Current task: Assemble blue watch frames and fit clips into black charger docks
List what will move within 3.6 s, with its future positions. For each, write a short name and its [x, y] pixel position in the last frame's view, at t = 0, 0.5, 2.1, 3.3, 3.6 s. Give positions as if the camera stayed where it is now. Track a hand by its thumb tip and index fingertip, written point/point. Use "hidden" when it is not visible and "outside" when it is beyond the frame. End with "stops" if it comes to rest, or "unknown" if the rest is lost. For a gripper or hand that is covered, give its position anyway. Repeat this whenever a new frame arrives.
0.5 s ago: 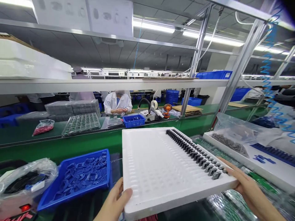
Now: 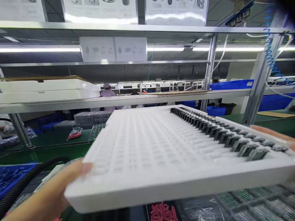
white foam tray with black parts: [155, 123] [124, 78] [122, 95] hidden hidden

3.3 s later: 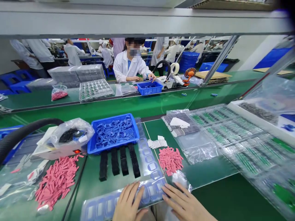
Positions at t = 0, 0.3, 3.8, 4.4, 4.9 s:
right hand: [175, 210]/[162, 197] [165, 202]/[154, 193] unknown

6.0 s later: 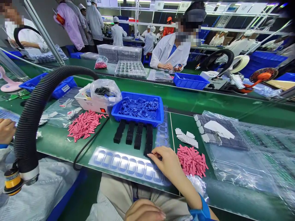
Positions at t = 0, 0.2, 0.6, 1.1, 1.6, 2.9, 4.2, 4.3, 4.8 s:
small dark LCD glass: [156, 156] [166, 161] outside outside outside outside outside outside outside
right hand: [149, 153]/[152, 157] [156, 161]/[158, 165] outside [200, 220]/outside outside outside outside outside outside

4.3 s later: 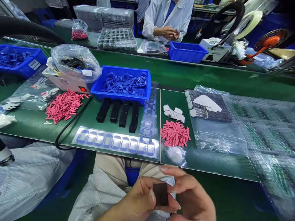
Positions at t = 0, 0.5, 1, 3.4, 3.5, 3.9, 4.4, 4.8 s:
small dark LCD glass: [160, 193] [165, 196] [166, 195] hidden hidden [171, 155] [160, 167] [156, 178]
blue watch frame: hidden hidden hidden hidden hidden [162, 156] [164, 191] [151, 178]
left hand: [156, 197]/[173, 194] outside/[173, 190] [169, 220]/[168, 192] [131, 82]/[130, 82] [136, 86]/[135, 86] [179, 162]/[179, 166] [163, 200]/[165, 199] [139, 173]/[154, 158]
right hand: [170, 212]/[175, 196] [176, 185]/[174, 192] [176, 184]/[175, 191] unknown

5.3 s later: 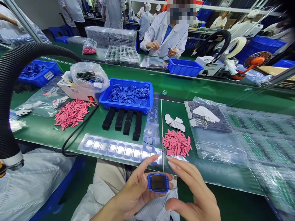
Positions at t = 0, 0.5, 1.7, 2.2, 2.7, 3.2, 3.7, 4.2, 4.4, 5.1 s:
small dark LCD glass: [158, 182] [150, 169] [153, 195] [154, 198] [155, 200] [142, 197] [77, 193] [40, 190] [28, 190] [29, 192]
blue watch frame: [158, 182] [150, 169] [153, 195] [154, 197] [154, 199] [142, 197] [77, 193] [40, 190] [28, 190] [29, 192]
small white backlight panel: hidden hidden hidden hidden [163, 186] [153, 184] [99, 180] [20, 182] [35, 183] [41, 192]
left hand: [146, 177]/[159, 156] [147, 174]/[148, 160] [145, 197]/[158, 185] unknown
right hand: [167, 207]/[169, 167] [159, 178]/[156, 162] [161, 181]/[149, 166] [159, 196]/[152, 189] unknown

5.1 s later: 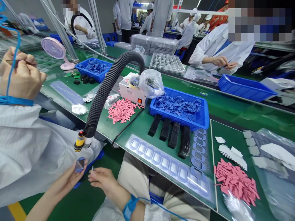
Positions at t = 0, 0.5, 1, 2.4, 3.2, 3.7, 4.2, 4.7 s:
small dark LCD glass: [80, 165] [138, 186] outside outside outside outside outside hidden
blue watch frame: [80, 165] [138, 186] outside outside outside outside outside outside
small white backlight panel: [92, 170] [151, 208] outside outside outside outside outside outside
left hand: [81, 167]/[84, 157] [137, 181]/[142, 179] outside/[243, 210] outside/[273, 219] outside/[274, 218] outside/[276, 218] outside/[268, 213] outside
right hand: [92, 173]/[90, 173] outside/[151, 197] outside/[265, 216] outside outside outside outside outside

